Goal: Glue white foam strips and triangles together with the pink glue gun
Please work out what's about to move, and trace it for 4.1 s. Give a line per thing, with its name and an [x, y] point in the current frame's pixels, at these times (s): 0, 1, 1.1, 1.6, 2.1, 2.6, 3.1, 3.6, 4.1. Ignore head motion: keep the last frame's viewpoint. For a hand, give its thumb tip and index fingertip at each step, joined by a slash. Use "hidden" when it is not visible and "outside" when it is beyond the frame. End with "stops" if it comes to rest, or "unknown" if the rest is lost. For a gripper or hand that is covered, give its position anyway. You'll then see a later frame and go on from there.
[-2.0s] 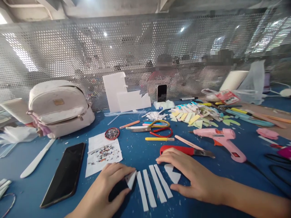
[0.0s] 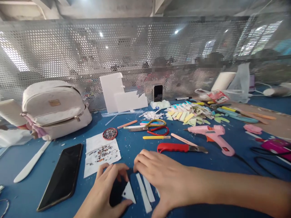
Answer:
white foam triangle with dot: [129, 193] [129, 191] [129, 191] [129, 191] [129, 190] [128, 188] [128, 185] stops
white foam strip: [144, 193] [139, 188] stops
white foam strip: [149, 188] [154, 190] [156, 197] [149, 184] [146, 186] [145, 184] stops
white foam strip: [158, 181] [158, 181] [158, 181] [158, 181] [158, 181] [158, 181] [158, 181] [158, 182] [155, 173]
left hand: [127, 194]/[128, 174] [124, 194]/[129, 173] [124, 195]/[129, 173] [123, 194]/[129, 172] [123, 190]/[129, 169] [122, 190]/[127, 170] [123, 186]/[127, 164] [124, 185]/[128, 165] [122, 185]/[128, 168]
right hand: outside/[138, 174] [167, 210]/[150, 180] [168, 217]/[154, 186] [147, 166]/[148, 171] [154, 210]/[137, 171] [148, 211]/[131, 168] [151, 210]/[133, 166] [165, 199]/[150, 167] [160, 176]/[152, 175]

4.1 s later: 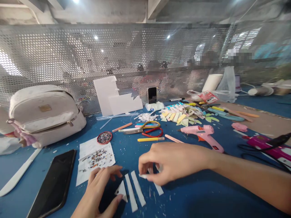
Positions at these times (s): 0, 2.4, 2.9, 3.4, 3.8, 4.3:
white foam strip: [145, 176] [143, 183] stops
white foam strip: [158, 186] [158, 186] [153, 179] [145, 159] [149, 178] [149, 178]

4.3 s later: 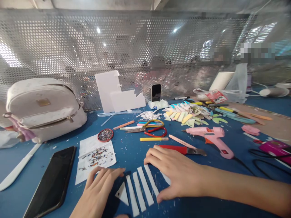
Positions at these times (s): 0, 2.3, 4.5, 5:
notched white foam piece: [166, 179] [159, 174] stops
thin clear plastic line: hidden hidden [115, 111] [116, 105]
right hand: [157, 202]/[147, 169] [162, 181]/[156, 164] [113, 115]/[113, 112] [118, 103]/[119, 102]

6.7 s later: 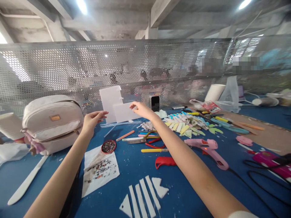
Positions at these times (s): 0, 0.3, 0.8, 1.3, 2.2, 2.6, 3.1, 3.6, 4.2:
thin clear plastic line: [119, 110] [119, 119] [131, 112] [124, 115] [128, 116] [126, 116] [122, 113] [120, 111] [117, 118]
left hand: [104, 111]/[105, 112] [107, 113]/[107, 115] [109, 115]/[109, 113] [116, 123]/[116, 123] [124, 121]/[125, 122] [122, 122]/[123, 123] [112, 116]/[113, 117] [102, 112]/[101, 112] [115, 118]/[113, 119]
right hand: [129, 110]/[129, 108] [128, 122]/[128, 120] [131, 110]/[132, 109] unknown

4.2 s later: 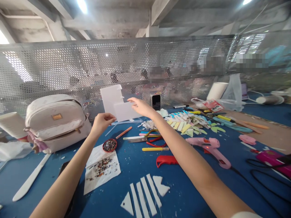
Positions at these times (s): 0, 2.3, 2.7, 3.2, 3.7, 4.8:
thin clear plastic line: [118, 117] [142, 179] [140, 143] [142, 132] [126, 123] [121, 124]
left hand: [116, 117]/[114, 118] [114, 187]/[120, 188] [135, 151]/[137, 148] [130, 133]/[130, 137] [124, 121]/[124, 124] [121, 123]/[119, 124]
right hand: [128, 108]/[127, 103] [167, 166]/[165, 173] [145, 143]/[144, 147] [155, 132]/[156, 132] [144, 136]/[143, 131] [154, 140]/[153, 136]

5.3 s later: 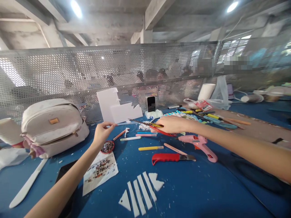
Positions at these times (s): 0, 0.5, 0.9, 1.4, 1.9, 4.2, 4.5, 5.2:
red and yellow handled scissors: [149, 126] [139, 135] [137, 134] [142, 139] [142, 144] [146, 145] stops
thin clear plastic line: [116, 125] [122, 126] [124, 128] [117, 132] [131, 143] [127, 181] [131, 180] [141, 177]
left hand: [116, 124]/[114, 125] [121, 126]/[118, 128] [124, 127]/[120, 128] [116, 132]/[116, 134] [129, 143]/[132, 146] [122, 183]/[124, 182] [126, 183]/[130, 181] [124, 176]/[129, 176]
right hand: [150, 132]/[162, 133] [133, 136]/[147, 146] [131, 139]/[140, 147] [147, 142]/[153, 141] [143, 142]/[141, 139] unknown

